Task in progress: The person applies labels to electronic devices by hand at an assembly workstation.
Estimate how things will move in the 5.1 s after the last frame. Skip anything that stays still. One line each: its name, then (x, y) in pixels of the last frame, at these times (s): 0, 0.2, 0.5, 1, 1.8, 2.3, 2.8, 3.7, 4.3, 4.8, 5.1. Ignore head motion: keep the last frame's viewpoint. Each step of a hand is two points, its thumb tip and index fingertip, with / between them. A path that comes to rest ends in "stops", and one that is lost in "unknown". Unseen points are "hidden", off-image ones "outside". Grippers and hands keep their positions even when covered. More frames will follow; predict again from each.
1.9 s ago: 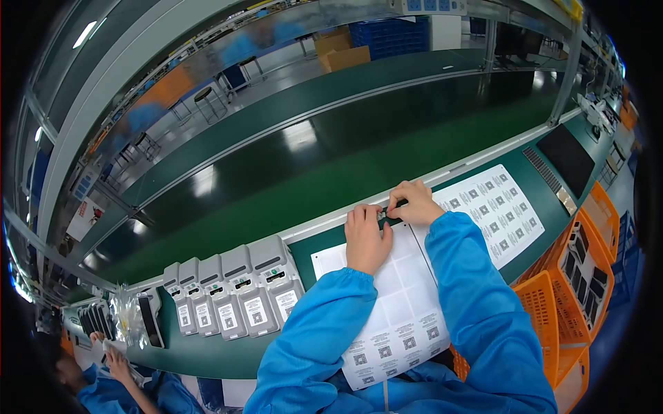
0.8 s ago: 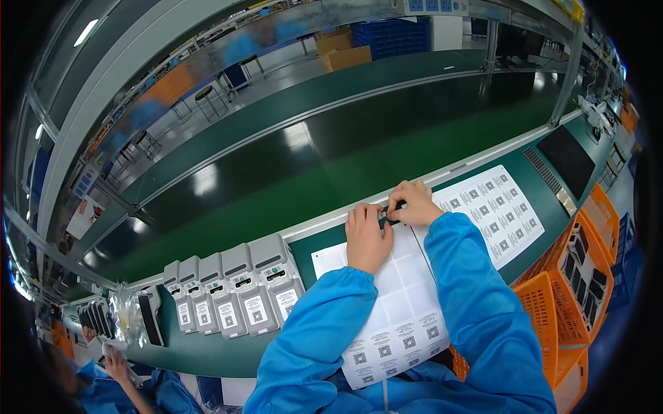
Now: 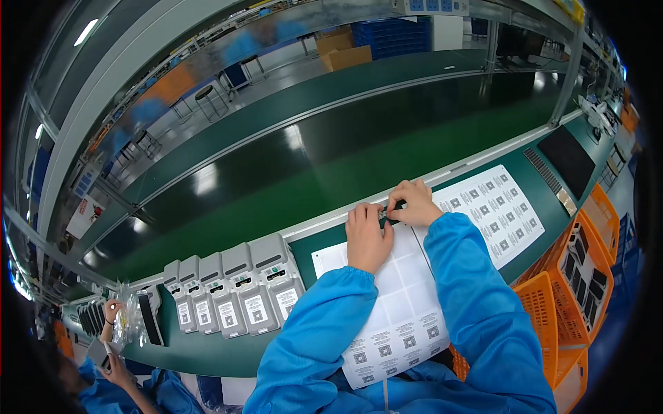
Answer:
small white label scrap: (382, 210) (383, 210) (383, 210) (383, 209) (380, 198) (384, 195) (384, 191) (374, 196) (376, 195) (371, 199) (372, 200)
right hand: (390, 218)/(391, 215) (390, 218)/(391, 215) (389, 218)/(390, 215) (390, 218)/(389, 214) (385, 200)/(385, 197) (387, 192)/(390, 191) (387, 191)/(388, 186) (379, 192)/(380, 186) (377, 191)/(379, 186) (376, 214)/(375, 210) (377, 214)/(374, 211)

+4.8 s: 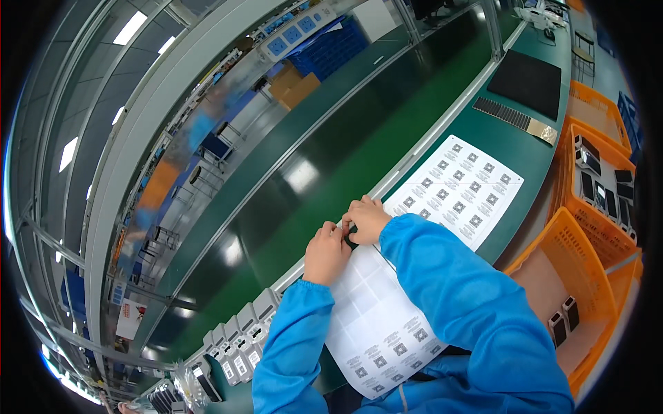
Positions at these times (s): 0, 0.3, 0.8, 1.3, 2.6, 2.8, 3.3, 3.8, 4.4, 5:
small white label scrap: (341, 228) (341, 229) (338, 243) (341, 243) hidden hidden (325, 250) (311, 246) (329, 261) (336, 266)
left hand: (343, 242)/(341, 238) (345, 243)/(342, 238) (347, 251)/(333, 239) (347, 243)/(337, 250) (339, 242)/(336, 245) (338, 241)/(336, 245) (332, 242)/(333, 247) (312, 245)/(316, 249) (322, 266)/(329, 261) (330, 269)/(331, 267)
right hand: (352, 238)/(350, 235) (353, 238)/(350, 236) (353, 238)/(350, 240) (354, 237)/(349, 240) (355, 232)/(347, 235) (355, 231)/(347, 234) (355, 232)/(347, 235) (348, 231)/(338, 229) (334, 261)/(333, 258) (339, 266)/(339, 263)

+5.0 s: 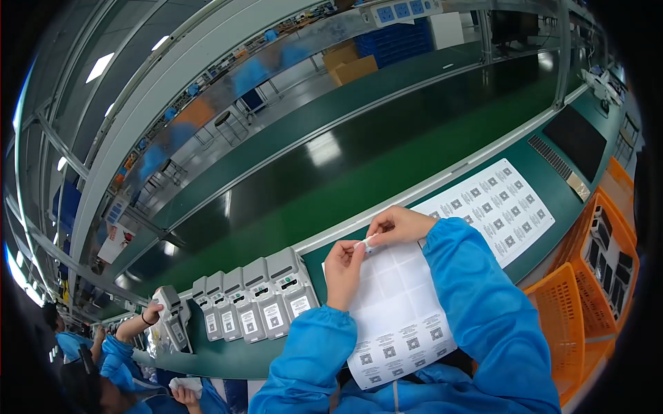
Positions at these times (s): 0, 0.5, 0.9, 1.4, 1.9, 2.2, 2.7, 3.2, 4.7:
small white label scrap: (367, 244) (367, 240) (368, 223) (372, 222) (375, 222) (376, 223) (377, 217) (380, 216) hidden
left hand: (362, 245)/(361, 244) (359, 244)/(360, 241) (358, 245)/(353, 233) (366, 252)/(354, 231) (372, 254)/(364, 230) (373, 255)/(367, 232) (367, 254)/(363, 231) (370, 257)/(362, 235) (432, 318)/(450, 288)
right hand: (371, 244)/(369, 242) (372, 242)/(366, 237) (375, 224)/(370, 217) (380, 220)/(377, 212) (388, 212)/(380, 213) (387, 218)/(382, 217) (385, 209)/(381, 206) (386, 209)/(383, 205) (490, 366)/(486, 371)

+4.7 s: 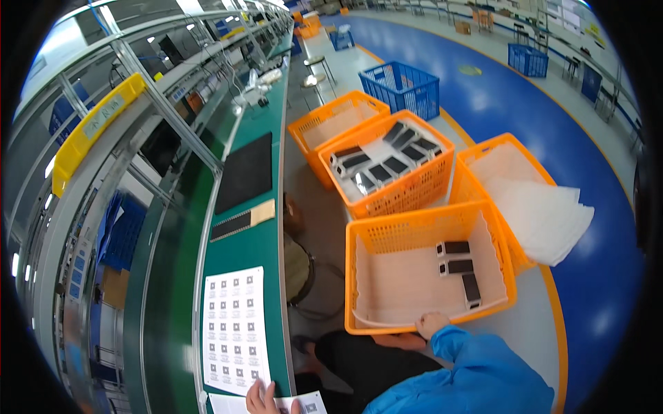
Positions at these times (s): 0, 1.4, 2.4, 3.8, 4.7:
left hand: (295, 405)/(271, 387) outside/(263, 410) outside/(271, 403) outside/(307, 410) (299, 407)/(276, 387)
right hand: (416, 322)/(423, 323) (453, 300)/(462, 291) (441, 291)/(442, 272) (410, 332)/(404, 325) (405, 328)/(403, 322)

